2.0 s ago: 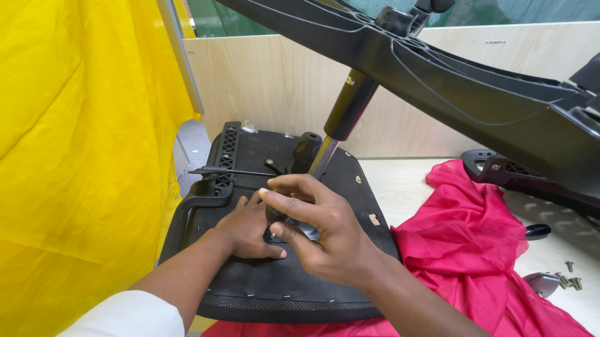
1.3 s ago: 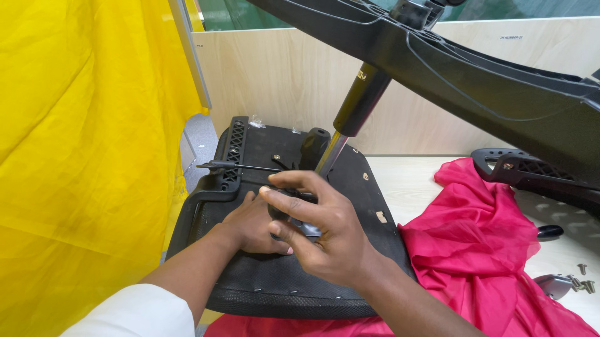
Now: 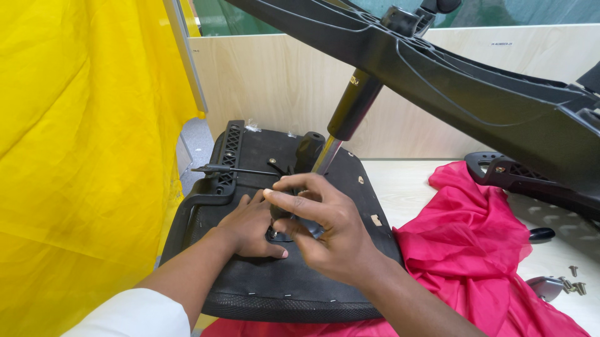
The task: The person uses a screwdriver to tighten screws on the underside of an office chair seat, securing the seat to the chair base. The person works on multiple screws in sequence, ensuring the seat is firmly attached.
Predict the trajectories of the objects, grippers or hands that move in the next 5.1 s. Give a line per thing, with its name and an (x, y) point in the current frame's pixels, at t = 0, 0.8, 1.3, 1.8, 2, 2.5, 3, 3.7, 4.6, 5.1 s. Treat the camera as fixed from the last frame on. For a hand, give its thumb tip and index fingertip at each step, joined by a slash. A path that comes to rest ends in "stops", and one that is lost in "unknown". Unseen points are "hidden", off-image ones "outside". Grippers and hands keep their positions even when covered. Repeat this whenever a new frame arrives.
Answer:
black-handled screwdriver: (280, 212) (285, 206) (284, 206) (281, 210) (280, 211) (282, 212) (283, 210) (286, 206) (287, 202) (287, 201)
left hand: (284, 259)/(288, 219) (283, 260)/(277, 231) (284, 260)/(278, 230) (285, 257)/(279, 226) (284, 258)/(282, 226) (284, 259)/(277, 228) (284, 259)/(280, 229) (285, 259)/(277, 232) stops
right hand: (286, 225)/(267, 196) (291, 209)/(277, 179) (285, 212)/(281, 178) (303, 217)/(272, 189) (281, 223)/(270, 192) (296, 222)/(275, 189) (285, 218)/(274, 184) (294, 206)/(280, 170) (296, 201)/(284, 166) (299, 201)/(283, 169)

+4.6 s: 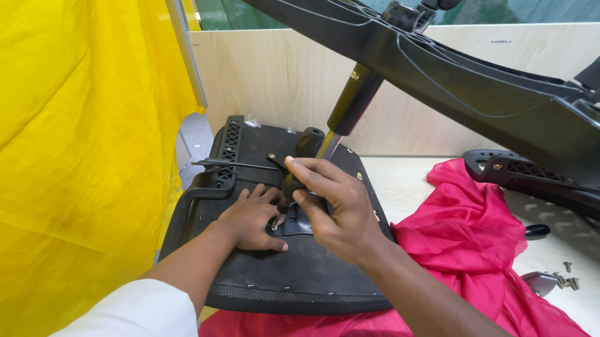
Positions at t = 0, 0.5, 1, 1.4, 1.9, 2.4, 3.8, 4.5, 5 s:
black-handled screwdriver: (287, 195) (286, 194) (284, 194) (282, 199) (289, 206) (309, 211) (354, 232) (362, 248) (425, 251)
silver screw: (274, 228) (273, 227) (273, 227) (273, 228) (273, 227) (272, 228) (271, 227) (280, 216) (279, 218)
left hand: (284, 253)/(274, 228) (284, 253)/(274, 229) (284, 253)/(272, 231) (284, 252)/(277, 223) (284, 252)/(284, 223) (276, 245)/(269, 231) (272, 231)/(269, 225) (277, 218)/(277, 213) (278, 220)/(275, 216)
right hand: (296, 194)/(284, 159) (298, 194)/(283, 162) (286, 202)/(276, 164) (286, 206)/(272, 170) (287, 202)/(279, 175) (308, 204)/(319, 180) (373, 227)/(376, 226) (376, 264)/(377, 253) (429, 260)/(441, 266)

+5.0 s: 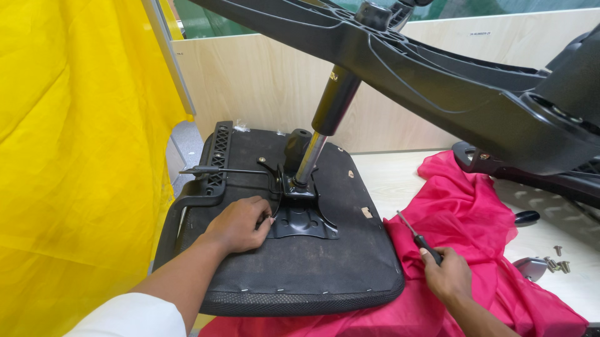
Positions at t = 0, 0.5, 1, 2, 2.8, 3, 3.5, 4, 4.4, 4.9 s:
black-handled screwdriver: (420, 242) (418, 254) (413, 247) (421, 256) stops
silver screw: (271, 219) (274, 220) (308, 228) (434, 266) (544, 270) (557, 273) (556, 285) (553, 280) (560, 277) hidden
left hand: (269, 222)/(267, 217) (273, 220)/(271, 217) (311, 230)/(311, 220) (440, 269)/(434, 259) (428, 306)/(418, 277) (428, 313)/(413, 279) (427, 312)/(415, 277) (427, 314)/(413, 277) (429, 313)/(417, 278) (422, 321)/(417, 276)
right hand: (424, 250)/(437, 255) (420, 274)/(433, 265) (420, 262)/(419, 254) (436, 273)/(433, 269) (544, 275)/(542, 273) (558, 280)/(557, 277) (560, 292)/(563, 289) (558, 286)/(561, 288) (561, 281)/(562, 277) (469, 257)/(472, 252)

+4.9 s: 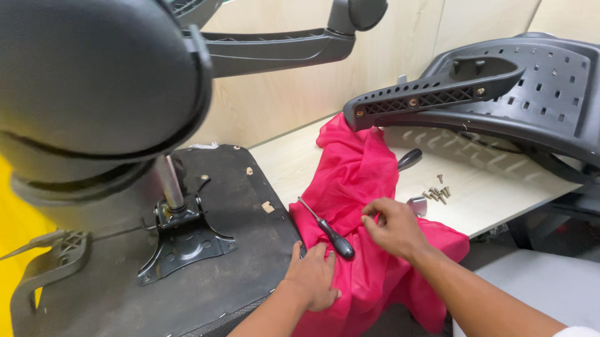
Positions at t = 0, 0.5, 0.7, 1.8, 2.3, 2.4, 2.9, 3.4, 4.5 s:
black-handled screwdriver: (330, 231) (333, 228) (329, 225) (271, 192) (214, 173) (214, 173) (208, 160) (198, 152) (181, 155)
black office chair seat with wheeled base: (178, 215) (183, 212) (177, 215) (193, 210) (188, 209) (187, 209) (177, 208) (156, 218) (124, 237)
left hand: (339, 295)/(330, 251) (313, 288)/(315, 257) (296, 292)/(299, 266) (90, 261)/(43, 274) (67, 269)/(49, 265) (69, 266)/(49, 266) (76, 273)/(58, 283) (62, 305)/(65, 307) (66, 335)/outside
right hand: (364, 218)/(366, 212) (343, 252)/(349, 232) (340, 242)/(346, 224) (232, 153)/(246, 155) (149, 144)/(170, 127) (149, 142)/(171, 128) (154, 128)/(165, 121) (144, 118)/(156, 117) (117, 124)/(133, 117)

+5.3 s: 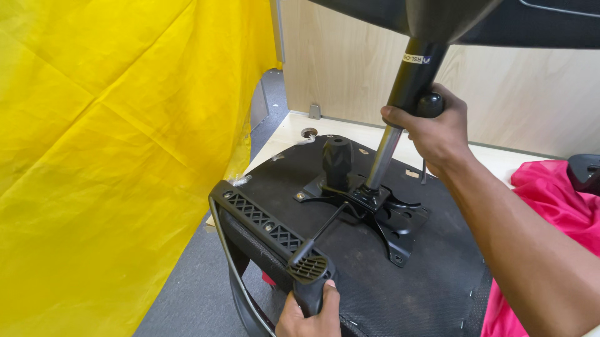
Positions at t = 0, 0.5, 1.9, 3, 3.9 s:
black-handled screwdriver: (427, 117) (428, 175) (398, 159) (372, 199) (343, 172)
black office chair seat with wheeled base: (367, 198) (386, 200) (388, 180) stops
left hand: (331, 277)/(316, 275) (388, 311)/(365, 286) (331, 235)/(333, 228) (333, 236)/(335, 221) (333, 221)/(330, 217)
right hand: (386, 114)/(402, 98) (385, 127)/(408, 94) (385, 147)/(392, 139) (363, 198)/(380, 171) (331, 171)/(339, 146)

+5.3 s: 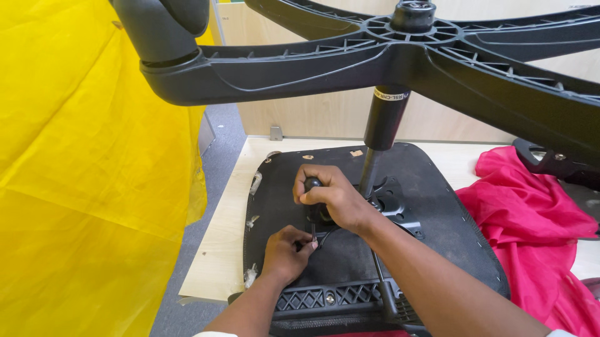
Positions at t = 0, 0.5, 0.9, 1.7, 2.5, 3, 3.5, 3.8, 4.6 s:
black-handled screwdriver: (312, 201) (308, 200) (313, 200) (314, 200) (314, 202) (315, 200) (314, 214) (315, 216) (316, 208)
right hand: (306, 198)/(305, 197) (305, 190)/(291, 171) (312, 186)/(304, 158) (313, 182)/(304, 161) (311, 188)/(310, 166) (316, 181)/(309, 157) (305, 192)/(328, 195) (306, 198)/(322, 195) (332, 211)/(313, 208)

